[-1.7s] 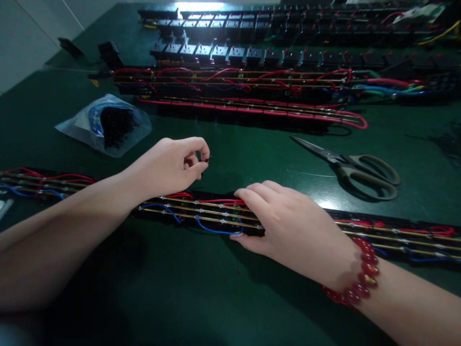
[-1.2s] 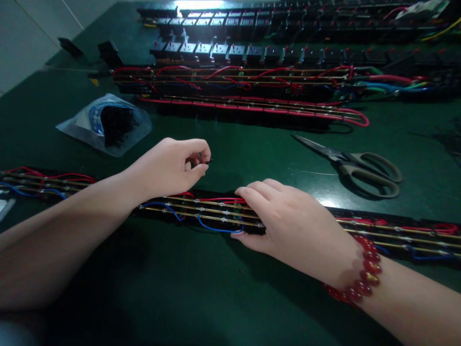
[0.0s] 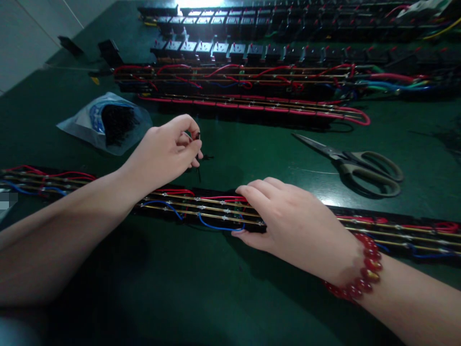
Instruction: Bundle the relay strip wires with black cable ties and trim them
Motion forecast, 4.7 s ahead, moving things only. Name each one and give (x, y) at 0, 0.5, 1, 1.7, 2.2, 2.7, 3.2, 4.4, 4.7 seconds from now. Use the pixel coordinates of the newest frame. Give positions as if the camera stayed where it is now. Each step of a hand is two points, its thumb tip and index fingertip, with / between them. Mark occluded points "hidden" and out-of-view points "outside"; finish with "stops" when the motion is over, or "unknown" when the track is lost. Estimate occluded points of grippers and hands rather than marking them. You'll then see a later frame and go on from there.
black cable tie: (199, 154) (202, 154) (237, 190) (243, 197) (241, 199) (243, 202) (245, 204) (270, 188) (274, 184)
left hand: (200, 145)/(198, 142) (203, 145)/(202, 143) (232, 190)/(226, 192) (231, 193)/(229, 195) (232, 193)/(230, 195) (230, 194)/(232, 197) (232, 194)/(234, 199) (219, 181)/(228, 196) (229, 199)/(235, 197)
right hand: (236, 223)/(238, 199) (237, 224)/(238, 198) (240, 206)/(237, 192) (255, 199)/(251, 202) (253, 203)/(246, 205) (255, 206)/(243, 210) (252, 206)/(243, 210) (263, 181)/(275, 178) (274, 173)/(285, 174)

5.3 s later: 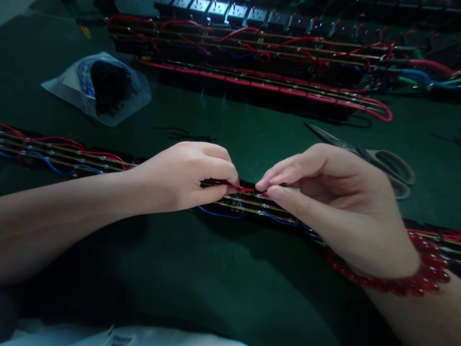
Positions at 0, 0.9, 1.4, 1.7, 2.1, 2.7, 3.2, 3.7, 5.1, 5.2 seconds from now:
black cable tie: (269, 190) (263, 207) (255, 208) (248, 210) (245, 208) (246, 200) (254, 187) (254, 185) (259, 189) (259, 189)
left hand: (229, 181)/(235, 190) (228, 182)/(232, 189) (228, 179)/(231, 190) (228, 180)/(232, 189) (228, 182)/(233, 190) (226, 182)/(242, 180) (229, 186)/(241, 182) (228, 193)/(245, 186) (227, 191)/(248, 188) (228, 191)/(249, 188)
right hand: (262, 190)/(278, 192) (257, 207)/(266, 214) (251, 207)/(254, 214) (248, 209)/(247, 214) (245, 207)/(242, 218) (249, 201)/(244, 205) (251, 189)/(250, 187) (250, 188)/(253, 187) (254, 188)/(258, 188) (256, 188)/(258, 190)

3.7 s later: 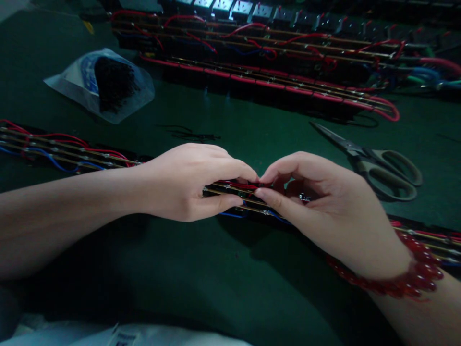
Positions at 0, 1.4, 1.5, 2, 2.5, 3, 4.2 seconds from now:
left hand: (234, 193)/(251, 185) (233, 190)/(254, 187) (234, 190)/(254, 187) (236, 189)/(250, 189) (237, 184)/(251, 188) stops
right hand: (257, 187)/(260, 186) (260, 187)/(265, 187) (262, 188)/(264, 190) (263, 188)/(259, 192) (260, 183)/(260, 188) (262, 180)/(267, 183) (260, 174)/(259, 178)

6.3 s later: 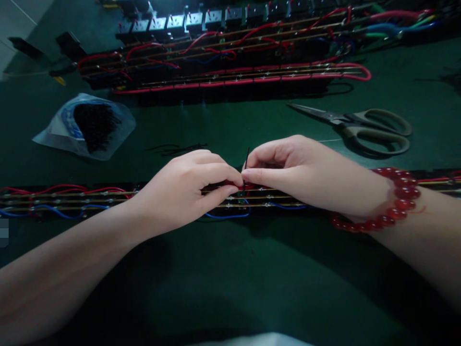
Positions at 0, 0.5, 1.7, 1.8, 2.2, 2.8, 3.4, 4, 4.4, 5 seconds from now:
black cable tie: (246, 165) (244, 165) (249, 165) (252, 165) (260, 171) (263, 168) (246, 169) (246, 172) (246, 196) (247, 197)
left hand: (234, 184)/(241, 186) (228, 177)/(241, 183) (231, 180)/(233, 182) (233, 183)/(233, 187) (231, 212)/(227, 197) (233, 202)/(228, 197) (229, 195)/(244, 212) (238, 207)/(241, 216) (245, 205)/(239, 211) (244, 205)/(238, 212)
right hand: (239, 179)/(248, 188) (240, 176)/(246, 183) (253, 153)/(257, 156) (259, 152)/(263, 155) (262, 156)/(266, 159) (269, 157)/(269, 154) (247, 186)/(249, 187) (247, 190)/(256, 194) (247, 201)/(249, 199) (249, 200)/(251, 202)

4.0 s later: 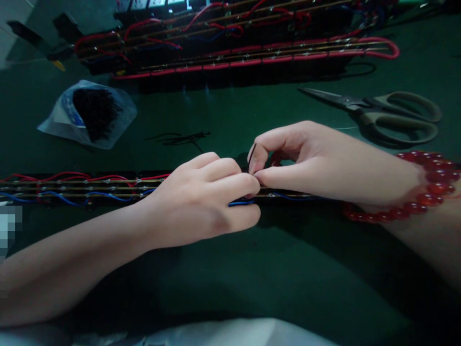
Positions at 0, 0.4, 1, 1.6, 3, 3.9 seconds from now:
black cable tie: (251, 161) (251, 185) stops
left hand: (242, 197)/(245, 206) (249, 194)/(243, 201) (248, 195)/(242, 202) (248, 196)/(243, 201) (247, 190)/(242, 198) (245, 187)/(241, 196)
right hand: (252, 179)/(261, 183) (251, 190)/(254, 188) (253, 189)/(256, 191) (248, 189)/(252, 189) (248, 190)/(254, 189) (253, 187)/(255, 187)

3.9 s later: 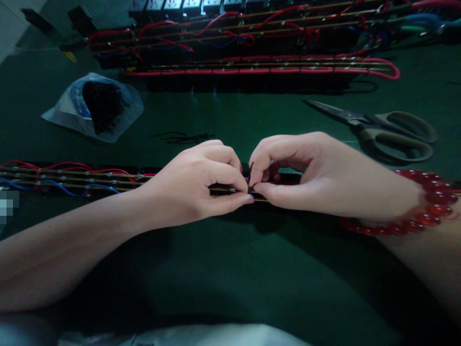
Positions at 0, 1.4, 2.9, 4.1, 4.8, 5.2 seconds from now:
black cable tie: (251, 189) (249, 191) (252, 206) (245, 205) stops
left hand: (246, 191)/(242, 199) (241, 190)/(236, 198) (242, 205)/(242, 213) (241, 228)/(247, 229) (241, 251)/(249, 238) (238, 250)/(248, 234)
right hand: (254, 191)/(257, 191) (254, 191)/(259, 195) (261, 203)/(257, 205) (256, 200)/(252, 208) (255, 201)/(263, 218) (255, 199)/(257, 209)

